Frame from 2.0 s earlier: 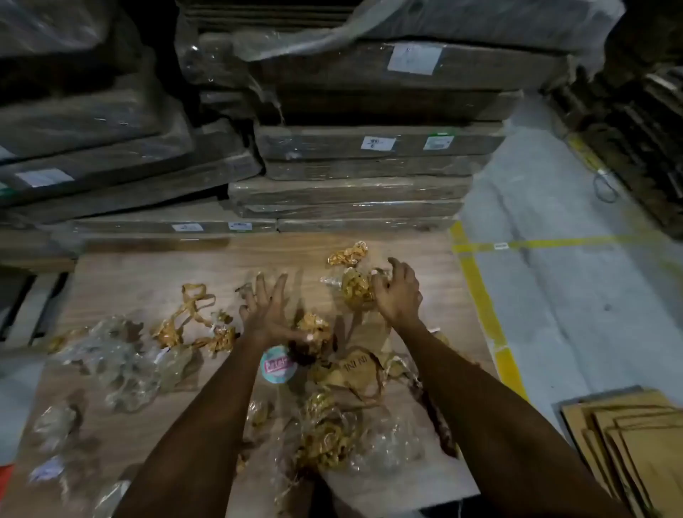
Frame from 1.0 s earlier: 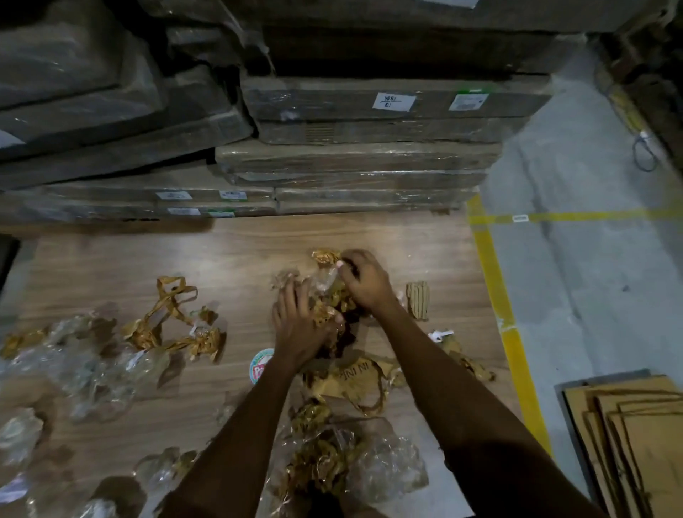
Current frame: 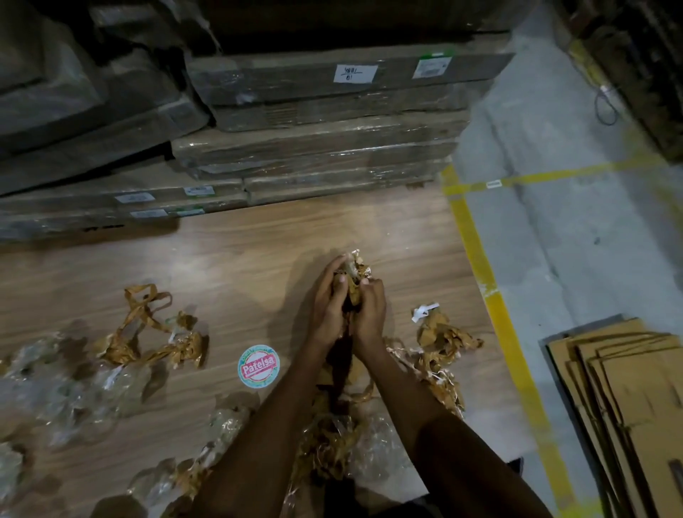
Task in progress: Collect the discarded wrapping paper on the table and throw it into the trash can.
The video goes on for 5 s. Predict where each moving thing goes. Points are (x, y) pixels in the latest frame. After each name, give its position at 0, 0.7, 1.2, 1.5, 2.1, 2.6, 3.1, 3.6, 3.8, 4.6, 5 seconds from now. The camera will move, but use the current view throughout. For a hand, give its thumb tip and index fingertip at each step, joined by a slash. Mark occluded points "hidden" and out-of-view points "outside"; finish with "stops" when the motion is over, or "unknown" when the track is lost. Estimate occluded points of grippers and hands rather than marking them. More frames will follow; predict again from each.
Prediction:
crumpled brown paper and tape scraps: (354, 280) (476, 385) outside outside (482, 462) (468, 451) (468, 451) (468, 451) hidden hidden hidden
brown wrapping paper with clear film: (352, 427) (352, 427) (352, 427) (352, 427) (352, 427) (352, 427) (352, 427) (352, 427) (352, 427) (368, 413) (370, 377)
left hand: (348, 274)/(350, 260) (504, 426)/(509, 394) outside outside (514, 458)/(501, 441) (482, 455)/(483, 452) (533, 476)/(530, 477) outside outside (358, 467)/(298, 408) (370, 423)/(311, 367)
right hand: (360, 281)/(353, 291) (545, 449)/(561, 402) outside outside (523, 480)/(510, 469) (515, 482)/(512, 478) (547, 506)/(543, 500) outside outside (392, 466)/(437, 420) (398, 393)/(425, 367)

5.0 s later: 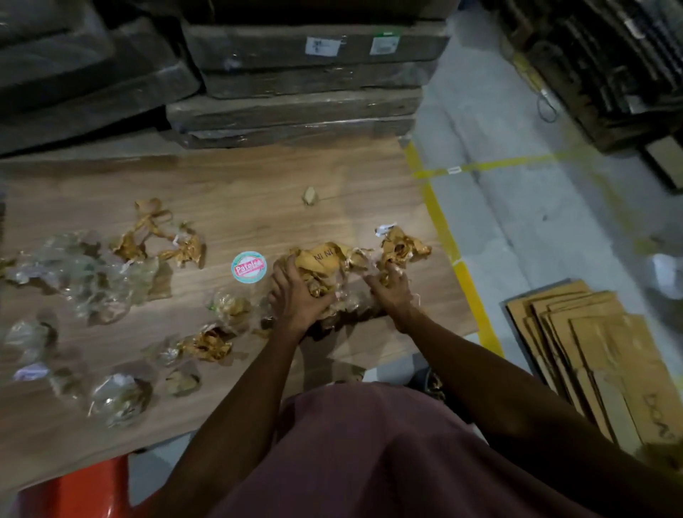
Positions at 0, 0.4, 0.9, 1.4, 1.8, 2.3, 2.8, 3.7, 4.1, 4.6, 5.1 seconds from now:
brown wrapping paper with clear film: (341, 272) (342, 261) (343, 278) (331, 293) (339, 291) (345, 276) (344, 280) (343, 273) (343, 290) (399, 290) (458, 345)
left hand: (341, 294)/(292, 257) (332, 256)/(313, 239) (325, 218)/(321, 200) (329, 212)/(316, 216) (329, 266)/(305, 250) (352, 253)/(334, 219) (357, 266)/(331, 240) (367, 281)/(342, 233) (364, 296)/(348, 263) (427, 277)/(419, 272) (524, 335)/(522, 335)
right hand: (362, 273)/(386, 265) (346, 264)/(352, 247) (376, 220)/(372, 220) (367, 242)/(366, 235) (360, 302)/(377, 258) (338, 289)/(376, 245) (345, 277)/(361, 250) (358, 264)/(362, 233) (363, 261)/(363, 256) (442, 288)/(435, 272) (532, 348)/(517, 337)

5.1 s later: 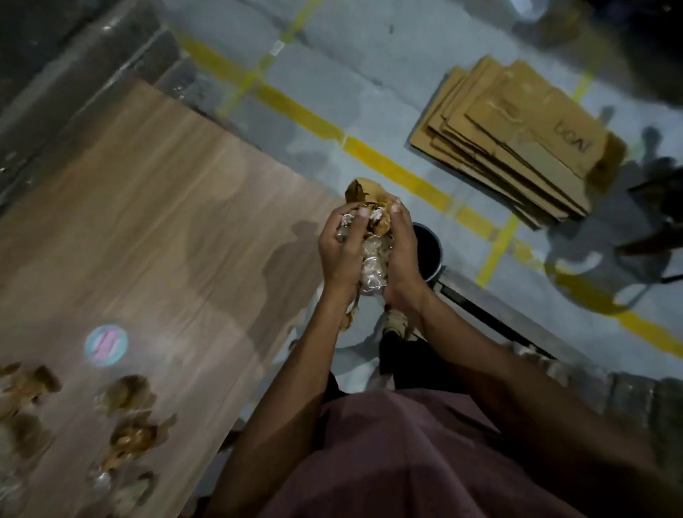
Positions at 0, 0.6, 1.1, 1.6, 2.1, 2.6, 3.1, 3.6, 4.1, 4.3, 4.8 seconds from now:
brown wrapping paper with clear film: (370, 230) (412, 254) (412, 260) (404, 258) stops
small green wrapper: hidden hidden hidden hidden hidden hidden hidden hidden (101, 418) (97, 422) (87, 431)
left hand: (364, 210)/(366, 209) (408, 226)/(408, 242) (420, 235)/(409, 239) (408, 260)/(408, 245) (424, 254)/(422, 254) (409, 239)/(403, 232) (222, 327)/(222, 314) (129, 475)/(97, 497) (126, 505)/outside (134, 502)/outside (120, 502)/(34, 489)
right hand: (386, 210)/(375, 206) (429, 233)/(419, 238) (436, 246)/(431, 249) (440, 245)/(433, 247) (445, 251)/(443, 247) (433, 234)/(428, 229) (261, 282)/(247, 275) (132, 374)/(125, 353) (151, 462)/(78, 423) (145, 470)/(86, 433) (125, 482)/(73, 445)

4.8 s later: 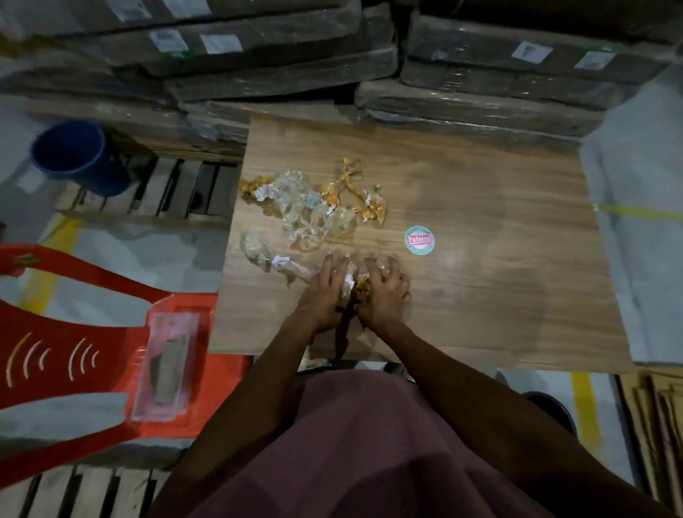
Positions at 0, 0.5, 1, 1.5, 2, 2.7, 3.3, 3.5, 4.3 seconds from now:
clear plastic and brown tape wads: (354, 281) (350, 278) (344, 288) (341, 286) (349, 284) (354, 275) (558, 319) (647, 369) (588, 443)
small green wrapper: (376, 264) (366, 261) (364, 262) (361, 263) hidden hidden (345, 248) stops
left hand: (350, 313)/(345, 256) (321, 280)/(323, 226) (287, 246)/(273, 232) (300, 270)/(302, 245) (330, 274)/(328, 255) (344, 247)/(355, 248) (551, 282)/(568, 296) (635, 321)/(647, 340) (600, 432)/(593, 438)
right hand: (355, 308)/(369, 261) (389, 282)/(391, 264) (334, 304)/(371, 265) (331, 308)/(376, 263) (349, 283)/(366, 260) (379, 260)/(371, 255) (594, 322)/(594, 309) outside/(677, 360) (593, 450)/(595, 445)

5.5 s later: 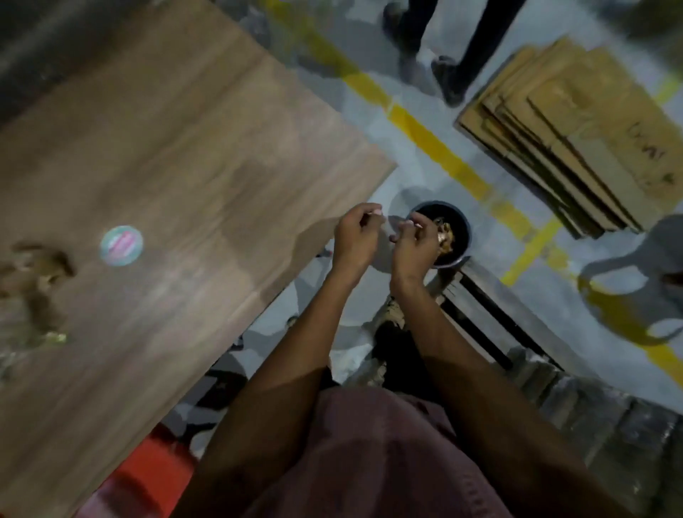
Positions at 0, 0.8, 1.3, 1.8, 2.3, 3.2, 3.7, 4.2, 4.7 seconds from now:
clear plastic wrap with brown strips: (23, 299) (23, 299) (23, 299) (40, 312) (44, 279) (100, 281) (106, 275) (119, 286) (156, 277)
left hand: (375, 214)/(383, 211) (68, 336)/(69, 325) outside outside outside (17, 325)/outside (56, 331)/(6, 296) (67, 327)/(37, 307) (79, 325)/(37, 287)
right hand: (408, 223)/(407, 213) (140, 264)/(135, 245) (52, 340)/(55, 274) (48, 330)/(42, 264) outside/(31, 272) (36, 295)/(37, 263) (47, 292)/(52, 262) (42, 311)/(39, 291) (60, 286)/(78, 294)

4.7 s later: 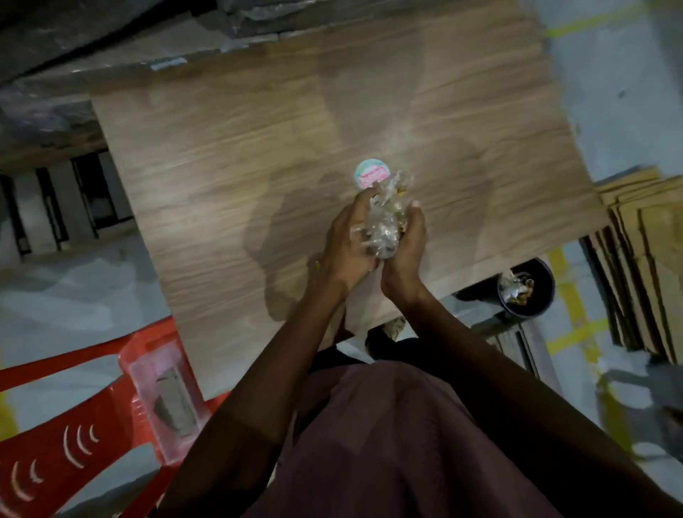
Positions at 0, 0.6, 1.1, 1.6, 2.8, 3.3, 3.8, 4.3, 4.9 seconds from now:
clear plastic wrap with brown strips: (385, 217) (540, 254) (388, 252) (349, 250) (659, 291) (555, 287) (535, 288) stops
left hand: (388, 236)/(377, 188) (556, 250)/(527, 235) (383, 266)/(332, 269) (333, 269)/(318, 260) (680, 275)/(671, 289) (566, 263)/(550, 282) (528, 281)/(537, 273) (558, 279)/(560, 280) (606, 262)/(606, 269)
right hand: (411, 199)/(382, 207) (557, 258)/(547, 265) (408, 254)/(405, 239) (355, 259)/(362, 243) outside/(655, 282) (580, 290)/(572, 287) (558, 291)/(551, 291) (570, 295)/(569, 293) (648, 276)/(644, 268)

